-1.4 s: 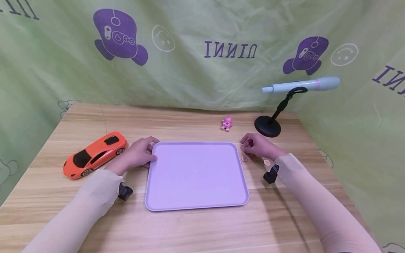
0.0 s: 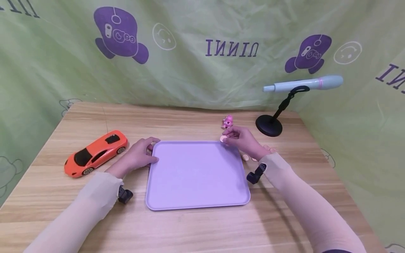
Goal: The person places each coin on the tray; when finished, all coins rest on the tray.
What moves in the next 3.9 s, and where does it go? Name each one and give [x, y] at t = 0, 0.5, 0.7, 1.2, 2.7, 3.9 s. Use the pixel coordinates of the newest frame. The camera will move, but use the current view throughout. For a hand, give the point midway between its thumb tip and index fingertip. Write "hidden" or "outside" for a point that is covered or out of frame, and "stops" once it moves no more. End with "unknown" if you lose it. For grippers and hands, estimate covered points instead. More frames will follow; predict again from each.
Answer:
small copper coin: [223, 138] [194, 146] [183, 148] [172, 151] stops
right hand: [223, 139] [193, 147] [183, 149] [170, 152] [181, 148] [269, 170]

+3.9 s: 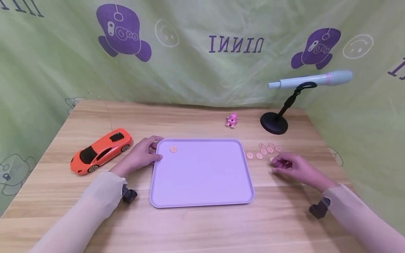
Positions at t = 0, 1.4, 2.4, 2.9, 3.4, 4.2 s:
small copper coin: [275, 170] [266, 158] [194, 148] [187, 148] stops
right hand: [273, 169] [265, 160] [193, 146] [186, 147] stops

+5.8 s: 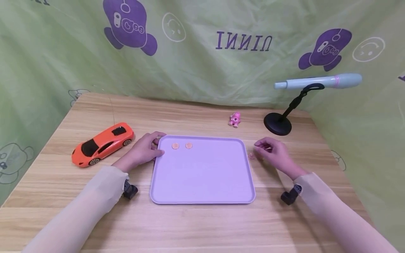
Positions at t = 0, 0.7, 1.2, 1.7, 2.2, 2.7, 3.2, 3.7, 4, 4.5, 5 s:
small copper coin: hidden [275, 161] [277, 160] [272, 153] [245, 145] [213, 145] [201, 145] stops
right hand: [257, 148] [274, 161] [275, 161] [271, 154] [245, 145] [213, 143] [199, 146] [200, 146] [200, 146] [201, 144] [226, 137]

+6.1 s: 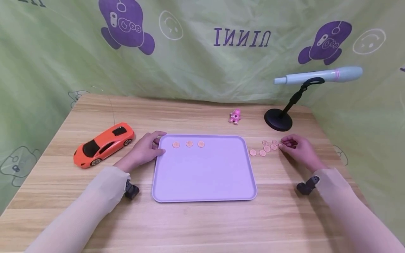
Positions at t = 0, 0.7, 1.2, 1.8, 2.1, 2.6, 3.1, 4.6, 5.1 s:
small copper coin: [281, 145] [282, 146] [285, 147] [278, 141] [260, 135] [227, 141] [214, 144] stops
right hand: [282, 144] [283, 145] [285, 147] [280, 140] [261, 135] [228, 140] [215, 144] [229, 138] [265, 136]

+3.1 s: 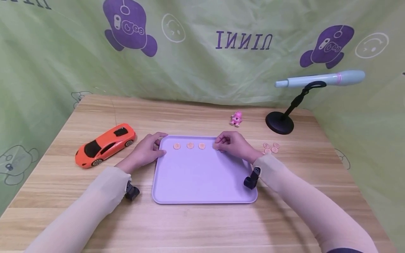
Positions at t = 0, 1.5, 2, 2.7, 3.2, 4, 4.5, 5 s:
small copper coin: [275, 145] [275, 145] [276, 145] [276, 145] [277, 145] [253, 139] [228, 146] [226, 148]
right hand: [216, 146] [230, 140] [266, 139] [279, 144] [280, 145] [254, 139] [228, 144] [227, 147]

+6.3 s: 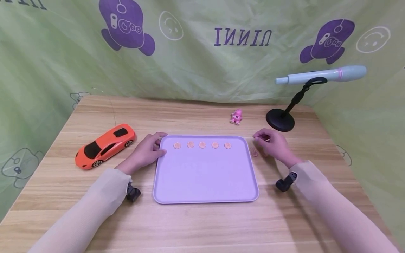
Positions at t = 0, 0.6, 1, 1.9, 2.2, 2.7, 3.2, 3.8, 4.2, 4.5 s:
small copper coin: hidden [275, 147] [275, 147] [278, 145] [266, 137] [224, 140] [186, 156] [177, 160] stops
right hand: [255, 139] [275, 147] [275, 147] [278, 144] [266, 137] [223, 140] [184, 156] [174, 161] stops

